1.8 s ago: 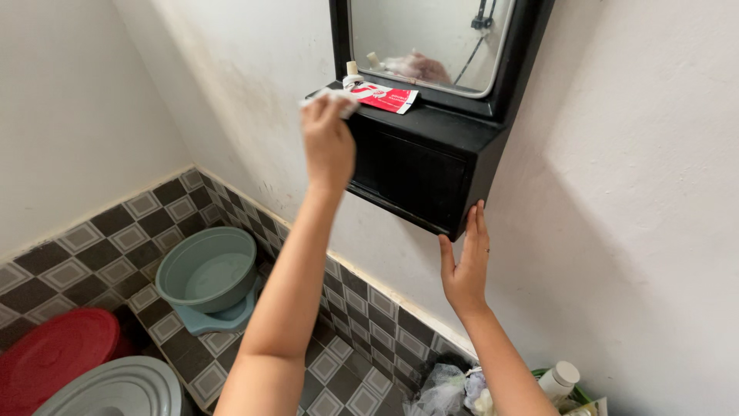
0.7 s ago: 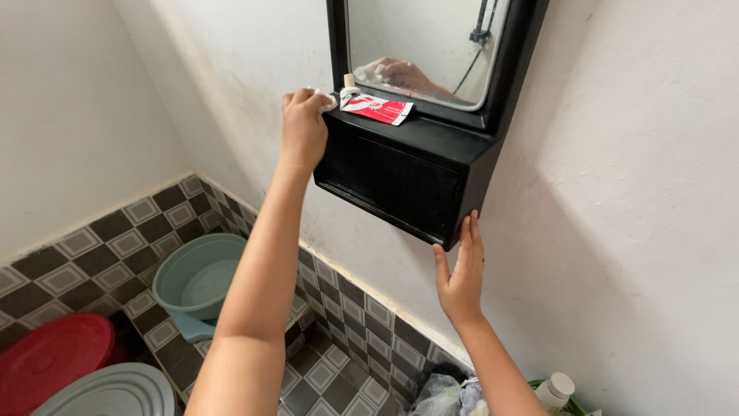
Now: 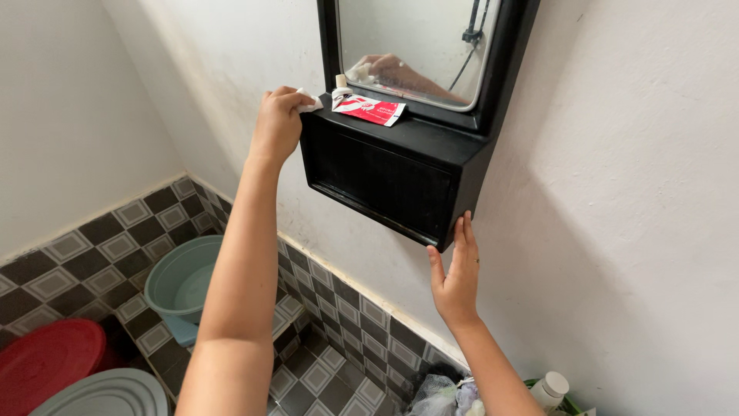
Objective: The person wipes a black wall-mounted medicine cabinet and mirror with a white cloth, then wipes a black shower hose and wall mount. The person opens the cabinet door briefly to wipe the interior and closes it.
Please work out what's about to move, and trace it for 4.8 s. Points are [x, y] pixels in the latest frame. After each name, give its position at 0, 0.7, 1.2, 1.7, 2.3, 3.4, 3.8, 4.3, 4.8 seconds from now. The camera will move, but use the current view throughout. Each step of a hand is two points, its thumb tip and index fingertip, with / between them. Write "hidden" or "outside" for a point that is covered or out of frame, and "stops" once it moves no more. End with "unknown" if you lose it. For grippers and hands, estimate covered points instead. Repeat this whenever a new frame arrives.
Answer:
white cloth: [307, 102] [400, 153] [321, 134] [377, 195] [392, 213] [339, 175] [319, 158] [348, 191] [347, 159]
left hand: [293, 109]/[311, 103] [398, 189]/[415, 163] [327, 158]/[327, 128] [384, 221]/[396, 196] [394, 234]/[408, 222] [356, 203]/[362, 181] [326, 188]/[331, 155] [352, 213]/[364, 189] [350, 190]/[362, 163]

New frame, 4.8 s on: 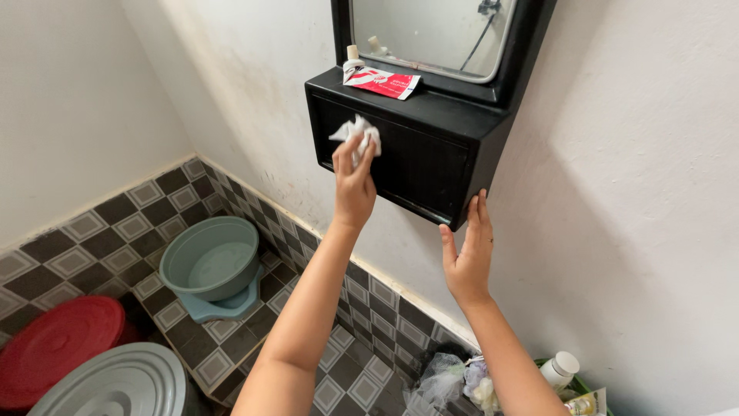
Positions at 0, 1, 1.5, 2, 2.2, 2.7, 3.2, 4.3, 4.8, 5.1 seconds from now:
white cloth: [359, 136] [368, 143] [392, 186] [408, 185] [416, 165] [428, 199] [378, 185] [381, 165] [339, 119] [358, 165]
black sliding cabinet door: [430, 173] [430, 173] [430, 173] [430, 173] [430, 173] [430, 173] [368, 143] [429, 177] stops
left hand: [362, 168]/[375, 140] [367, 172]/[381, 152] [389, 200]/[407, 188] [409, 201]/[427, 189] [414, 191]/[433, 178] [429, 221]/[446, 213] [371, 206]/[385, 191] [382, 191]/[389, 166] [354, 148]/[350, 116] [356, 184]/[371, 166]

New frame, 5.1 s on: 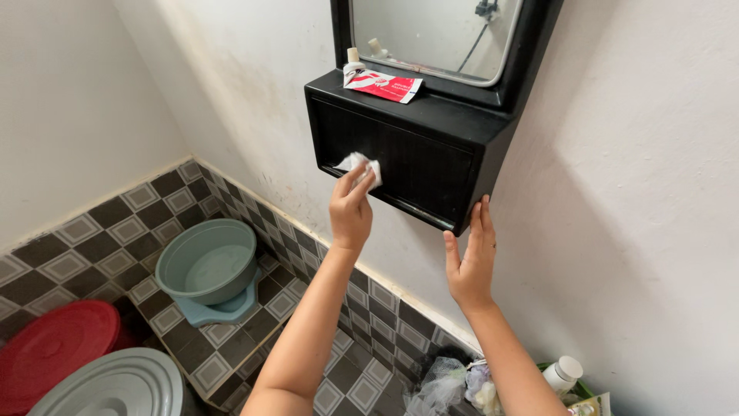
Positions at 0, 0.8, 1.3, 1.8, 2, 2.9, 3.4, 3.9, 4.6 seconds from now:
white cloth: [360, 169] [321, 172] [368, 194] [429, 254] [447, 260] stops
black sliding cabinet door: [433, 178] [433, 178] [433, 178] [433, 178] [433, 178] [355, 144] [386, 156] [401, 165] [401, 165]
black sliding cabinet door: [345, 135] [345, 135] [345, 135] [345, 135] [345, 135] [345, 135] [345, 135] [345, 135] [367, 147]
left hand: [358, 187]/[373, 170] [333, 195]/[333, 165] [379, 224]/[380, 196] [420, 276]/[432, 256] [430, 275]/[433, 245] [374, 179]/[357, 146] [411, 201]/[390, 163] [370, 174]/[341, 147] [370, 168]/[336, 149]
right hand: [446, 235]/[479, 203] [446, 235]/[478, 204] [446, 237]/[477, 206] [452, 258]/[470, 235] [455, 257]/[454, 247] [451, 246]/[451, 239] stops

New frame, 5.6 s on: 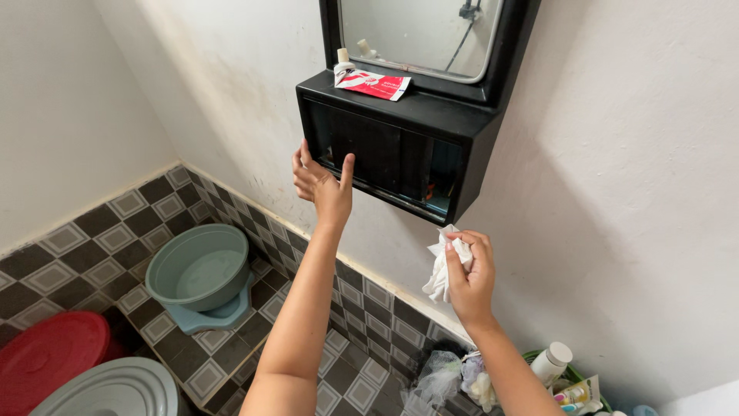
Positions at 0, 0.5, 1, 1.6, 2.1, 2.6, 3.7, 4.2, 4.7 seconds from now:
white cloth: [446, 261] [451, 264] [457, 267] [460, 270] [457, 271] [458, 275] [422, 264] [413, 240] [409, 236]
black sliding cabinet door: [395, 161] [395, 161] [407, 152] [409, 148] [403, 148] [356, 140] [403, 164] stops
left hand: [360, 157]/[305, 139] [376, 163]/[323, 137] [419, 184]/[432, 168] [433, 181]/[450, 168] [422, 182]/[439, 169] [380, 154]/[379, 148] [360, 166]/[352, 149] [360, 162]/[359, 156] [359, 156]/[360, 156]
right hand: [450, 246]/[450, 240] [455, 248]/[455, 241] [457, 250]/[459, 242] [462, 251]/[464, 243] [460, 252]/[462, 244] [456, 256]/[458, 248] [412, 233]/[447, 192] [421, 202]/[432, 194] [424, 198]/[426, 193]

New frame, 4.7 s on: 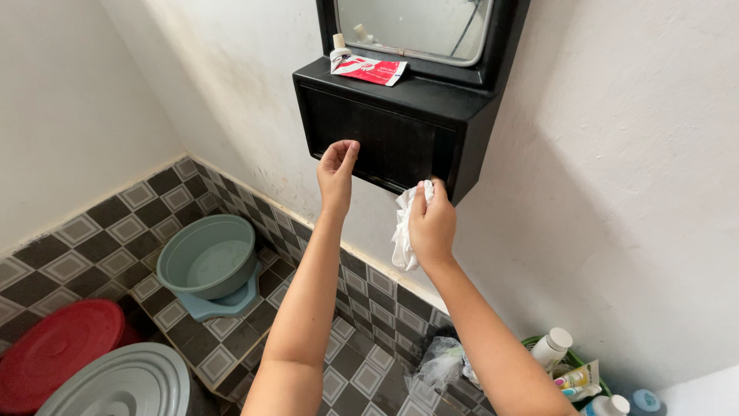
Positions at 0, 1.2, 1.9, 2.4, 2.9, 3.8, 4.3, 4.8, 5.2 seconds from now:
white cloth: [406, 224] [408, 231] [460, 260] [487, 211] [476, 182] [401, 172] [386, 121] [382, 138] [459, 150]
left hand: [355, 145]/[356, 145] [351, 145]/[353, 146] [367, 169]/[366, 149] [375, 206]/[361, 195] [316, 168]/[312, 162] [347, 175]/[339, 173] [352, 196]/[349, 188] [379, 212]/[373, 202] [377, 212]/[375, 206]
right hand: [420, 185]/[422, 181] [411, 190]/[422, 181] [476, 234]/[485, 221] [528, 188]/[504, 182] [461, 175]/[501, 154] [388, 194]/[381, 163] [391, 165]/[377, 135] [402, 172]/[383, 140] [473, 182]/[462, 160]

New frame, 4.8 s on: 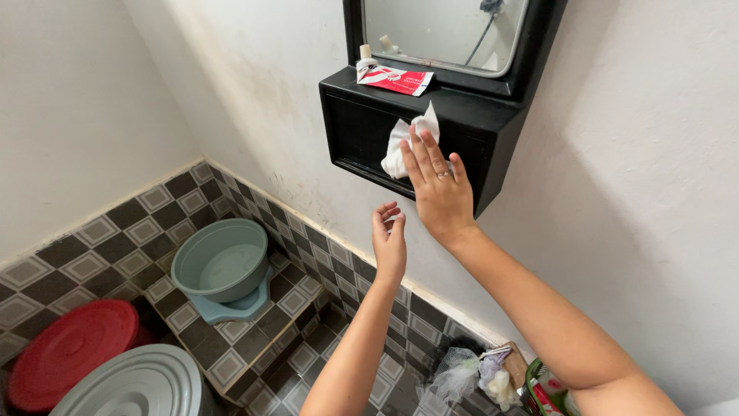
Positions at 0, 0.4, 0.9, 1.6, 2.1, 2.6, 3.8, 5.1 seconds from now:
white cloth: [409, 141] [490, 154] [517, 225] [518, 232] [425, 208] [424, 204] [425, 205] [522, 232]
black sliding cabinet door: [460, 154] [460, 154] [460, 154] [453, 157] [423, 144] [416, 147] [411, 150] [435, 163]
left hand: [401, 215]/[395, 204] [399, 215]/[396, 208] [393, 164]/[392, 157] [453, 182]/[394, 136] [369, 183]/[343, 175] [401, 191]/[395, 185] [406, 190]/[394, 184] [383, 169]/[391, 157]
right hand: [428, 175]/[410, 143] [502, 186]/[492, 164] [537, 214]/[525, 206] [530, 221]/[523, 215] [441, 174]/[451, 160] [442, 171]/[441, 186] [442, 172]/[442, 181] [561, 211]/[543, 200]

